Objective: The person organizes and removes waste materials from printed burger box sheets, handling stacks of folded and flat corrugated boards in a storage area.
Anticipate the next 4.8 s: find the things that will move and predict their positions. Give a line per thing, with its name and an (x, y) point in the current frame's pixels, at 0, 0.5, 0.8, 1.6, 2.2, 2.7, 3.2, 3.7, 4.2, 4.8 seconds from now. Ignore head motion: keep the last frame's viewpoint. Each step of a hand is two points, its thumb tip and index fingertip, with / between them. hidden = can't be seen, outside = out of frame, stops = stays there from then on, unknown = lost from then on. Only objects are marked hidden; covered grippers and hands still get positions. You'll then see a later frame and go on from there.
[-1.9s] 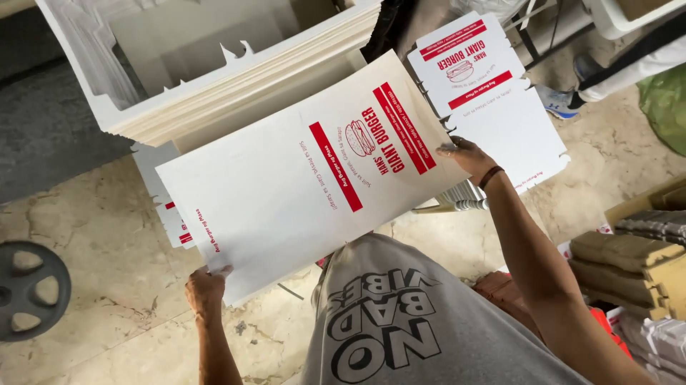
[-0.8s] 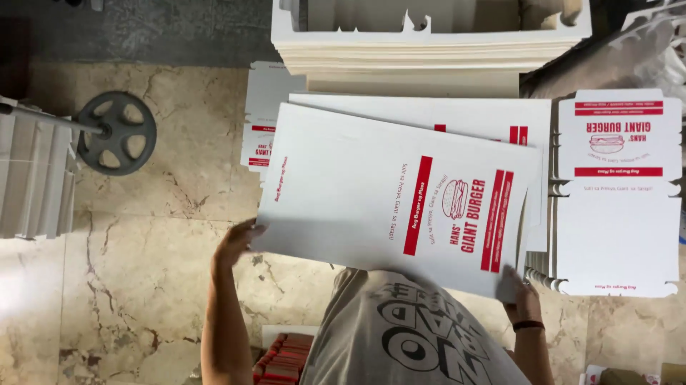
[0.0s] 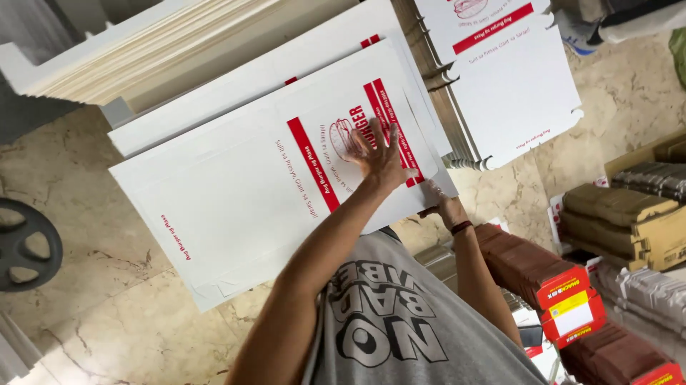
stack of printed burger box sheets: (284, 176) (290, 174) (285, 174) (289, 169) (288, 170) (292, 168) (298, 168) (287, 168) (292, 164) (297, 160)
left hand: (420, 176)/(392, 126) (399, 156)/(398, 116) (373, 132)/(359, 86) (338, 98)/(332, 65) (381, 133)/(382, 93) (369, 131)/(371, 81) (371, 130)/(369, 78) (316, 230)/(340, 205) (316, 229)/(355, 217) (320, 226)/(355, 207)
right hand: (431, 184)/(433, 176) (411, 184)/(410, 208) (454, 180)/(443, 182) (398, 110)/(420, 114) (383, 90)/(409, 99) (360, 68)/(373, 50) (365, 52)/(366, 25) (430, 218)/(420, 223) (344, 225)/(347, 232) (347, 228)/(349, 229)

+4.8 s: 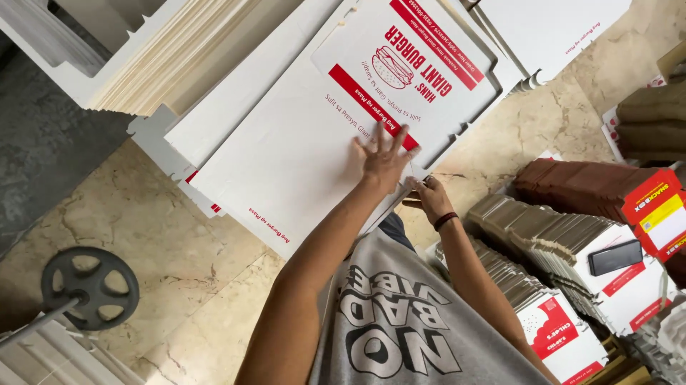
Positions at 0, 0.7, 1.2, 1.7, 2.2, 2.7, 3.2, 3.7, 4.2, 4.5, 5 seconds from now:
stack of printed burger box sheets: (345, 120) (346, 125) (346, 120) (344, 124) (346, 133) (348, 138) (339, 142) (343, 150) (343, 141) (343, 135) (354, 145)
left hand: (387, 179)/(419, 149) (397, 174)/(412, 131) (381, 185)/(406, 143) (379, 177)/(405, 143) (367, 192)/(376, 160) (312, 256)/(312, 219) (316, 252)/(312, 215) (321, 251)/(313, 214) (323, 254)/(312, 216) (319, 249)/(315, 211) (323, 265)/(320, 218)
right hand: (411, 178)/(412, 180) (407, 174)/(412, 196) (404, 176)/(414, 201) (399, 172)/(410, 191) (414, 180)/(418, 185) (418, 196)/(402, 195) (418, 167)/(419, 190) (442, 152)/(447, 137) (467, 135)/(485, 125) (425, 185)/(415, 190) (335, 274)/(338, 282)

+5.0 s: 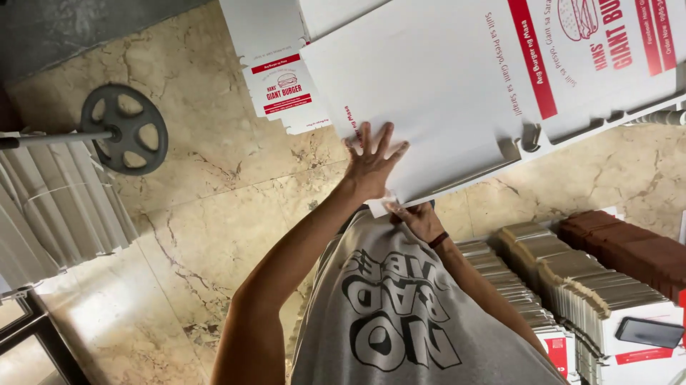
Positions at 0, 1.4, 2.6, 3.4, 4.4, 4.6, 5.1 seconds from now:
stack of printed burger box sheets: (488, 80) (489, 73) (585, 102) (507, 104) (494, 77) (500, 64) (500, 53)
white cardboard offcut frame: hidden hidden (642, 191) outside outside outside outside
left hand: (383, 193)/(405, 144) (397, 145)/(412, 115) outside (411, 177)/(390, 168) (454, 140)/(435, 135) (454, 7)/outside outside
right hand: (394, 206)/(391, 216) (383, 207)/(376, 214) (551, 196)/(560, 179) (554, 2)/outside outside outside outside

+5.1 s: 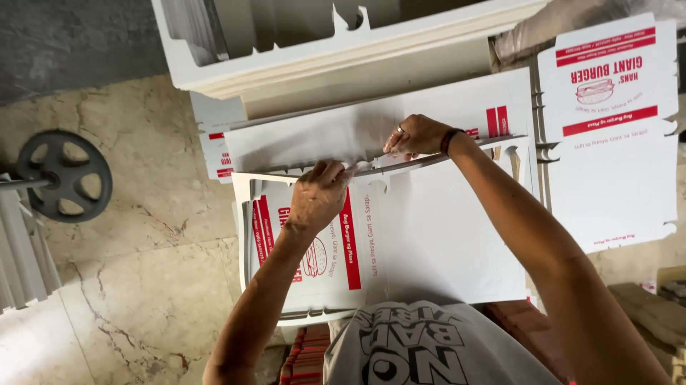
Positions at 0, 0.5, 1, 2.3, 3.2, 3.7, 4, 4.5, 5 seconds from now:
stack of printed burger box sheets: (384, 230) (382, 232) (378, 232) (381, 226) (377, 214) (389, 216) (380, 213) (389, 211) (387, 215)
white cardboard offcut frame: (381, 169) (377, 163) (363, 149) (363, 148) (371, 142) (377, 140) (367, 137) (379, 134) (382, 140)
left hand: (342, 176)/(351, 170) (271, 184)/(269, 163) (247, 181)/(241, 165) (499, 240)/(503, 188) (511, 271)/(516, 224) (511, 254)/(519, 208) (509, 258)/(516, 206) (517, 260)/(523, 213) (504, 258)/(518, 219)
right hand: (392, 156)/(392, 149) (412, 160)/(412, 153) (484, 146)/(491, 133) (514, 181)/(521, 188) (526, 254)/(525, 257) (518, 245)/(533, 253) (530, 246)/(508, 250) (523, 260)/(512, 278) (522, 261)/(535, 274)

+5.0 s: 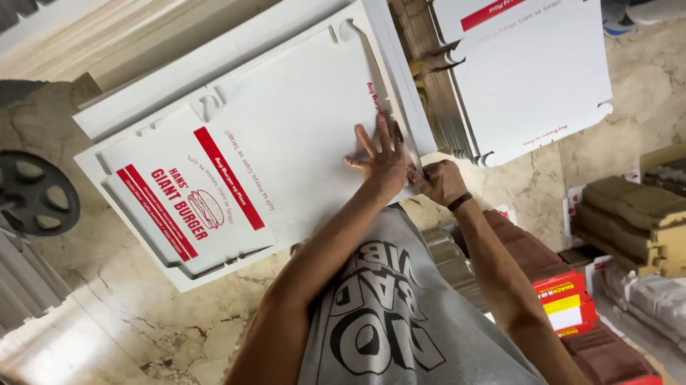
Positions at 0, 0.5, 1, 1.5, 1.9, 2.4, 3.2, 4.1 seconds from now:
stack of printed burger box sheets: (263, 158) (260, 157) (255, 158) (255, 162) (254, 161) (266, 162) (282, 161) (281, 160)
left hand: (390, 176)/(396, 132) (390, 172)/(396, 133) (383, 174)/(393, 132) (372, 184)/(392, 138) (373, 176)/(391, 139) (356, 179)/(369, 151) (303, 222)/(306, 175) (286, 206)/(300, 175)
right hand: (416, 175)/(432, 186) (420, 181)/(431, 182) (431, 176)/(422, 188) (402, 174)/(395, 192) (396, 172)/(399, 189) (419, 194)/(408, 196) (319, 222)/(324, 241) (313, 223)/(314, 242)

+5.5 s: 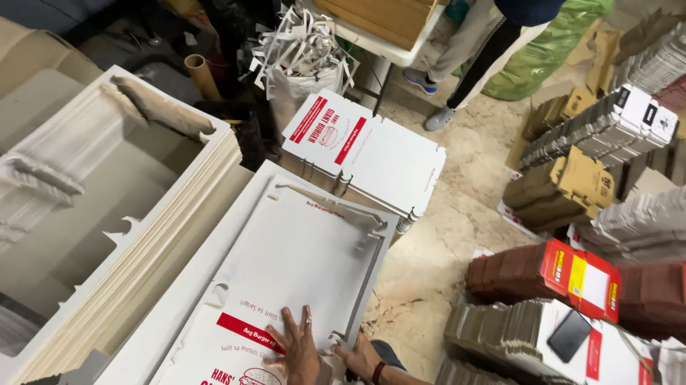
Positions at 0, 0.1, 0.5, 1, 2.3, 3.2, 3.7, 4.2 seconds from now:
stack of printed burger box sheets: (277, 305) (278, 305) (281, 303) (283, 305) (288, 312) (287, 289) stops
white cardboard offcut frame: (223, 273) (224, 271) (223, 262) (222, 268) (224, 273) (246, 295) (195, 247) (100, 178)
left hand: (302, 359)/(305, 307) (307, 356)/(305, 307) (264, 383)/(232, 383) outside outside outside outside outside
right hand: (332, 346)/(333, 330) (329, 344)/(332, 332) (373, 317)/(377, 318) (376, 223)/(373, 215) (331, 206)/(335, 191) (313, 152)/(329, 150) unknown

